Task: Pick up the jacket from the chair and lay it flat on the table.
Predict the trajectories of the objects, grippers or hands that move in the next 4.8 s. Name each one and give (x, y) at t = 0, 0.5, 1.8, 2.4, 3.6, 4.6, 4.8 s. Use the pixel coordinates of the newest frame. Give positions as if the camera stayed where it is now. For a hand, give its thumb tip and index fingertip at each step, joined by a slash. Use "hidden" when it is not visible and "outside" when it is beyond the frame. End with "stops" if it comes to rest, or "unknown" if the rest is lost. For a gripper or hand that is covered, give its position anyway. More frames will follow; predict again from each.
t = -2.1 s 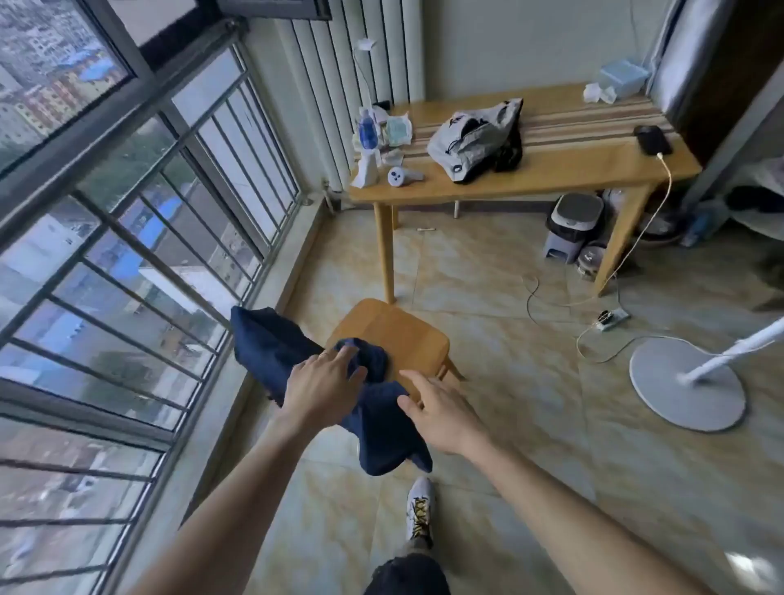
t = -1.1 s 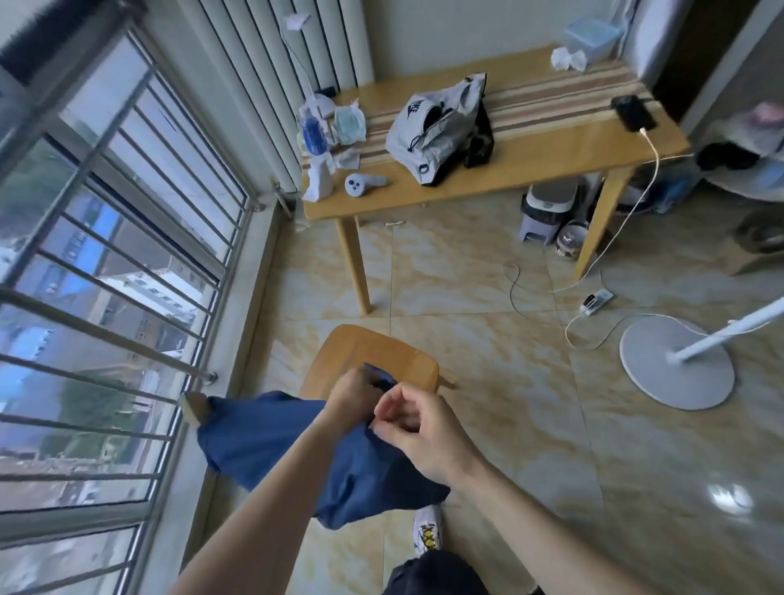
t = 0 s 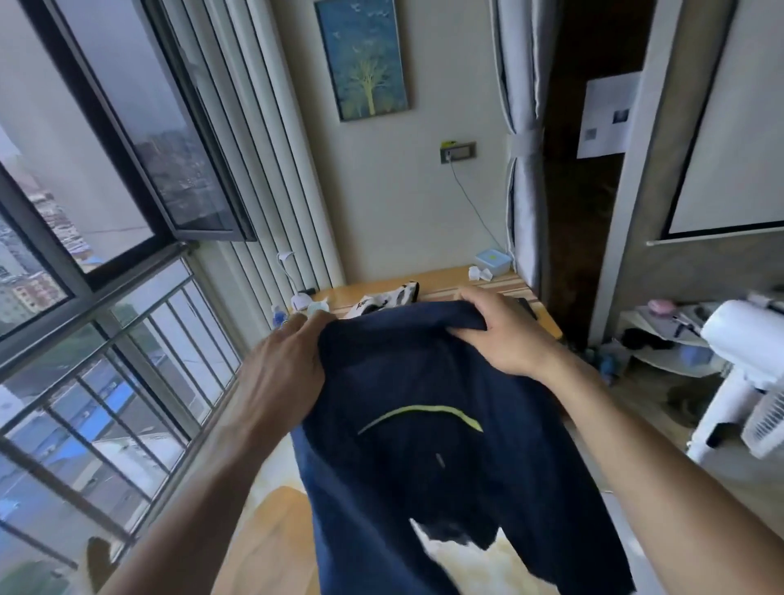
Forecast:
navy blue hooded jacket: (435, 436) (421, 358) (409, 252) (429, 228) (426, 260) (438, 297) (435, 297)
left hand: (316, 335)/(337, 311) (394, 275)/(402, 276) (353, 198)/(365, 196) (379, 211)/(381, 216) (361, 268)/(355, 278) (386, 294)/(389, 292) (378, 299)/(375, 297)
right hand: (446, 328)/(456, 323) (454, 346)/(461, 316) (448, 261)/(447, 259) (470, 211)/(465, 215) (456, 226)/(455, 220) (482, 293)/(477, 285) (504, 286)/(496, 286)

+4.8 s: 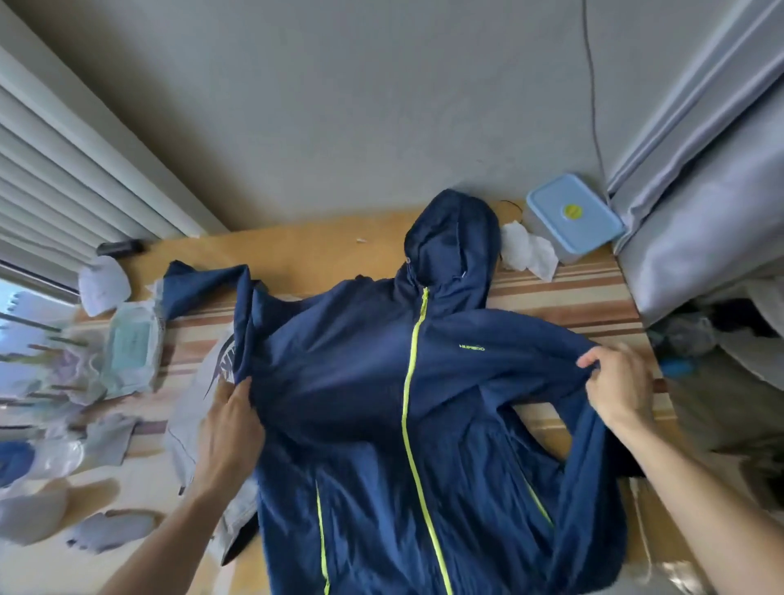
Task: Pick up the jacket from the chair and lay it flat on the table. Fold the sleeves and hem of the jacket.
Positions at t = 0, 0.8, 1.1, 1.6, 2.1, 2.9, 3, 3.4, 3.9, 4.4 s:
navy blue hooded jacket: (410, 417) (406, 347) (399, 360) (401, 399) (429, 404) (456, 402) (456, 402) (457, 422) (454, 457) (451, 457)
left hand: (247, 416)/(245, 386) (325, 256)/(318, 253) (377, 296)/(379, 280) (296, 311)/(304, 304) (318, 300)/(330, 295) (394, 414)/(392, 373) (388, 462)/(389, 417) (330, 584)/(347, 527) (310, 581)/(311, 558) (341, 585)/(342, 550)
right hand: (606, 384)/(582, 370) (462, 239)/(469, 237) (431, 217)/(445, 217) (481, 358)/(455, 368) (540, 298)/(535, 289) (496, 364)/(511, 325) (511, 413)/(522, 376) (586, 551)/(566, 521) (554, 569)/(569, 545) (612, 559)/(661, 552)

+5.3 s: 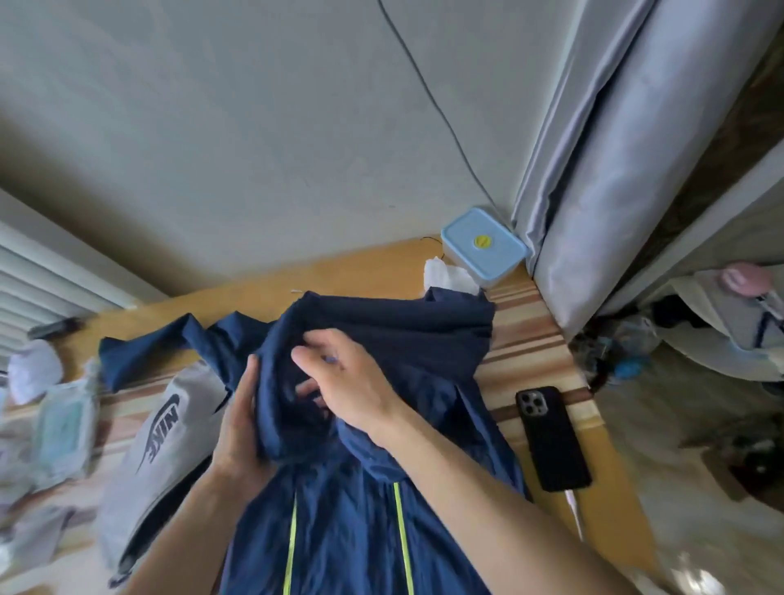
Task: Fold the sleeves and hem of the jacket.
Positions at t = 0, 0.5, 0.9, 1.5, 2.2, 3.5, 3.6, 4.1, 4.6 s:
navy blue hooded jacket: (368, 442) (365, 435) (369, 430) (373, 421) (351, 407) (379, 434) (380, 438) (380, 465) (380, 465)
left hand: (268, 362)/(316, 364) (270, 394)/(273, 384) (266, 363)/(267, 376) (232, 331)/(195, 335) (312, 343)/(327, 343) (258, 367)/(234, 336) (255, 374)/(238, 336) (319, 410)/(309, 374) outside/(303, 568)
right hand: (292, 353)/(295, 339) (481, 377)/(461, 361) (499, 404)/(499, 385) (406, 333)/(405, 317) (382, 310)/(359, 315) (475, 309)/(482, 318) (480, 307)/(485, 319) (413, 397)/(423, 362) (463, 586)/(468, 541)

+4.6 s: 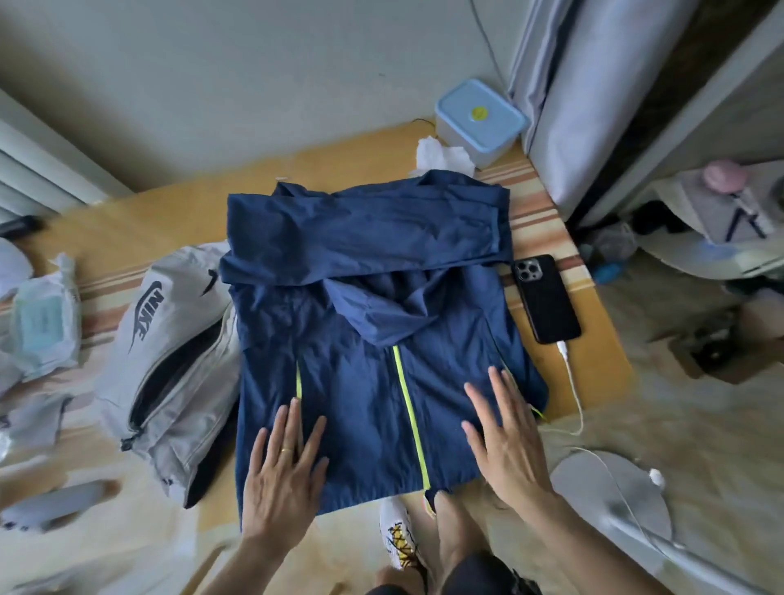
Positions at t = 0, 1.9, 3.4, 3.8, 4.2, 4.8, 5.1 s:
navy blue hooded jacket: (380, 343) (397, 299) (404, 289) (450, 251) (478, 258) (467, 278) (470, 276)
left hand: (320, 462)/(315, 421) (219, 246)/(229, 234) (284, 324)/(278, 335) (413, 249)/(411, 243) (471, 261)/(479, 246) (402, 359)/(429, 301) (415, 339)/(431, 311)
right hand: (468, 423)/(472, 387) (539, 187)/(537, 187) (367, 315)/(378, 286) (455, 221)/(429, 228) (544, 242)/(550, 225) (476, 306)/(468, 270) (467, 306)/(440, 278)

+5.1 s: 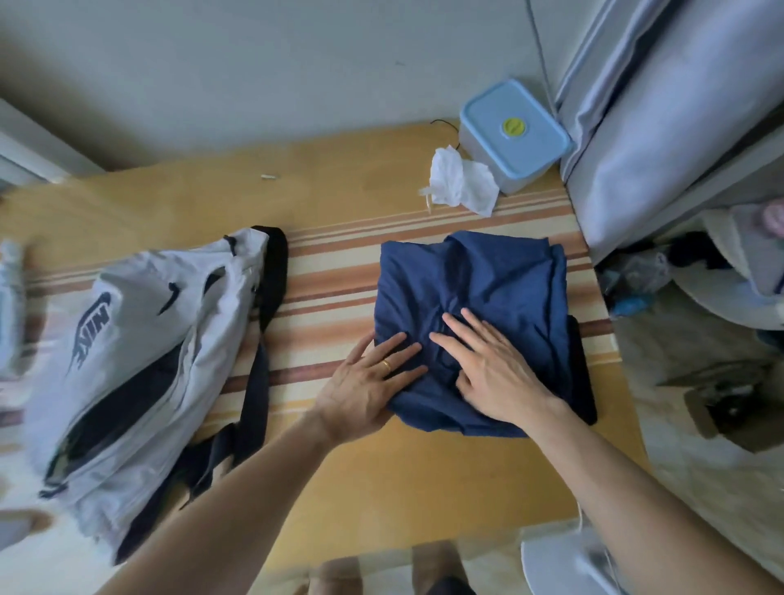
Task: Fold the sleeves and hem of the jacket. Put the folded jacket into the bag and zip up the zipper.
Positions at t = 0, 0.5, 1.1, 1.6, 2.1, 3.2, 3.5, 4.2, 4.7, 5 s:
navy blue hooded jacket: (472, 331) (373, 384) (372, 351) (388, 341) (445, 335) (164, 380) (147, 424) hidden hidden hidden
light gray Nike bag: (141, 386) (141, 386) (141, 386) (141, 386) (141, 386) (141, 386) (134, 357) (127, 383) (75, 389) (47, 391)
left hand: (396, 403)/(420, 368) (296, 373)/(298, 402) (328, 346)/(297, 310) (338, 350)/(318, 341) (431, 365)/(429, 323) (100, 377)/(93, 338) (56, 435)/(71, 389) (62, 474)/(54, 407) (51, 501)/(26, 465) (6, 499)/(11, 492)
right hand: (463, 371)/(436, 331) (385, 352)/(371, 364) (396, 326)/(410, 293) (370, 352)/(362, 320) (441, 348)/(439, 315) (158, 371)/(183, 312) (129, 400)/(143, 361) (94, 438)/(142, 400) (32, 467)/(61, 461) (26, 502)/(25, 483)

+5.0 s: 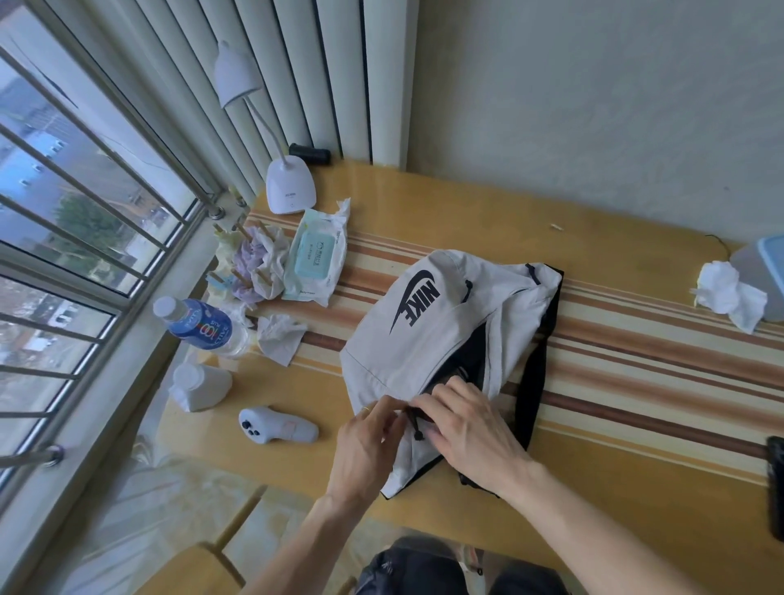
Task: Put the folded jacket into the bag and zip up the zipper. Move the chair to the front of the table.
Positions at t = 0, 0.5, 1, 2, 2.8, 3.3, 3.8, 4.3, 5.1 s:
light gray Nike bag: (441, 343) (440, 347) (436, 356) (397, 312) (403, 308) stops
wooden chair: (198, 573) (198, 573) (198, 573) (198, 573) (198, 573) (198, 573) (198, 573) outside outside
left hand: (403, 414)/(406, 410) (396, 437)/(391, 424) (388, 445)/(377, 453) (370, 391)/(364, 394) outside unknown
right hand: (426, 424)/(417, 408) (406, 424)/(411, 440) (511, 328)/(508, 322) (484, 189)/(478, 185) outside outside unknown

